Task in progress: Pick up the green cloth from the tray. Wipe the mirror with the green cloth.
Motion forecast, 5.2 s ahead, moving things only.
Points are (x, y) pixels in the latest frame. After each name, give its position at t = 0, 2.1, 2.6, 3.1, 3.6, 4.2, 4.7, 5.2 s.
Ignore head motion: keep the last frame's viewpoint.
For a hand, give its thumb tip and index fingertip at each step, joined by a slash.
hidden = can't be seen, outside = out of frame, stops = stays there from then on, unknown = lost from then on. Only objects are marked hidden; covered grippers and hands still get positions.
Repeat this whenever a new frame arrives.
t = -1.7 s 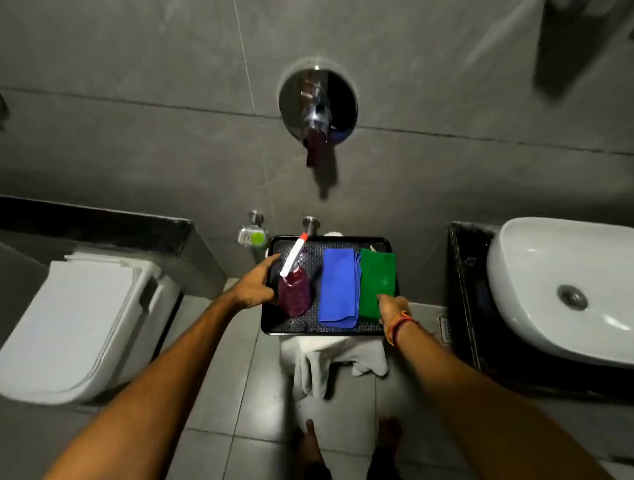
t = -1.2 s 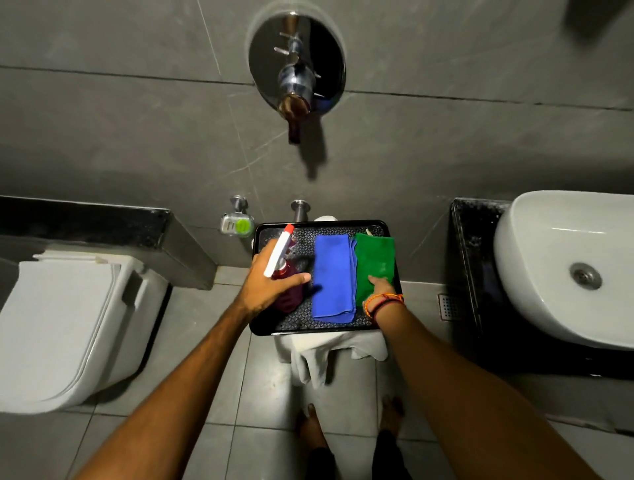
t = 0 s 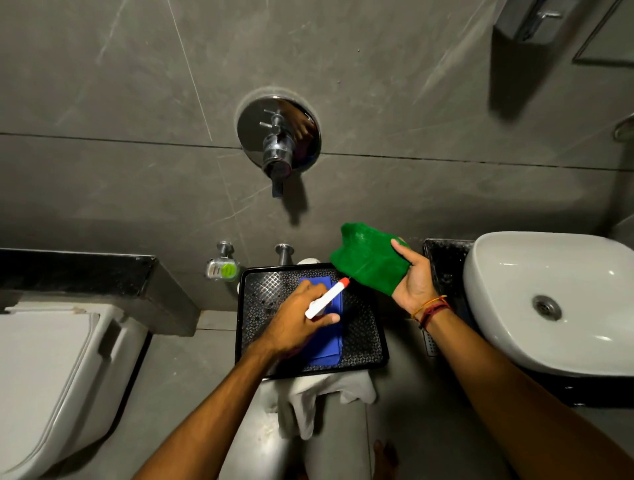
green cloth: (371, 258) outside outside hidden outside outside outside outside
right hand: (387, 243)/(380, 235) outside outside unknown

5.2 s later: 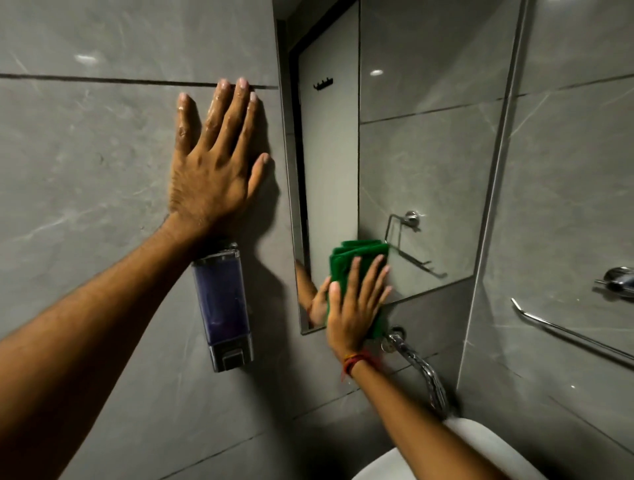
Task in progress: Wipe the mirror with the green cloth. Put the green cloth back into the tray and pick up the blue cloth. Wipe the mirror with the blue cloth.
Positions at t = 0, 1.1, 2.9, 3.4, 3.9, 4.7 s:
green cloth: (360, 287) (427, 220) outside stops
blue cloth: hidden hidden outside (235, 403) (426, 11) (498, 35)
left hand: (268, 154)/(249, 92) (269, 156)/(253, 95) outside (242, 390)/(239, 353) outside (272, 66)/outside
right hand: (338, 281)/(363, 258) (417, 200)/(438, 183) outside unknown

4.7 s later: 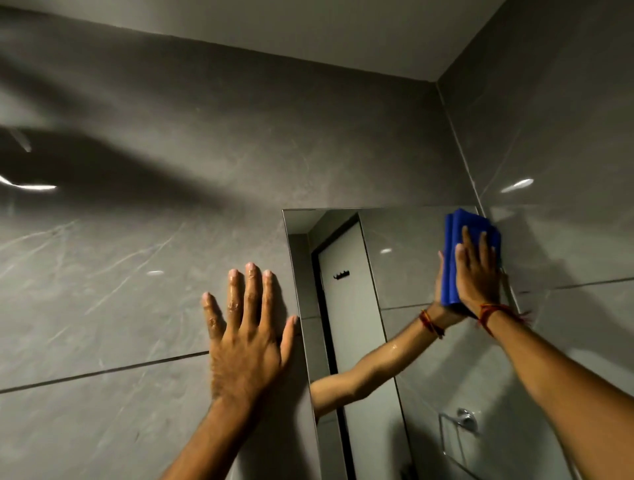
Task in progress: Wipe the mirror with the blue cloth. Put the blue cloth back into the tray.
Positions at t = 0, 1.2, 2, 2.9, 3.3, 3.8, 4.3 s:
blue cloth: (475, 259) (447, 340) (526, 402) outside outside hidden hidden
left hand: (294, 322)/(262, 276) (294, 371)/(275, 323) (305, 391)/(281, 338) (311, 396)/(285, 339) (330, 449)/(311, 385) unknown
right hand: (460, 248)/(467, 230) (430, 337)/(440, 308) (509, 398)/(522, 377) outside/(557, 478) outside unknown

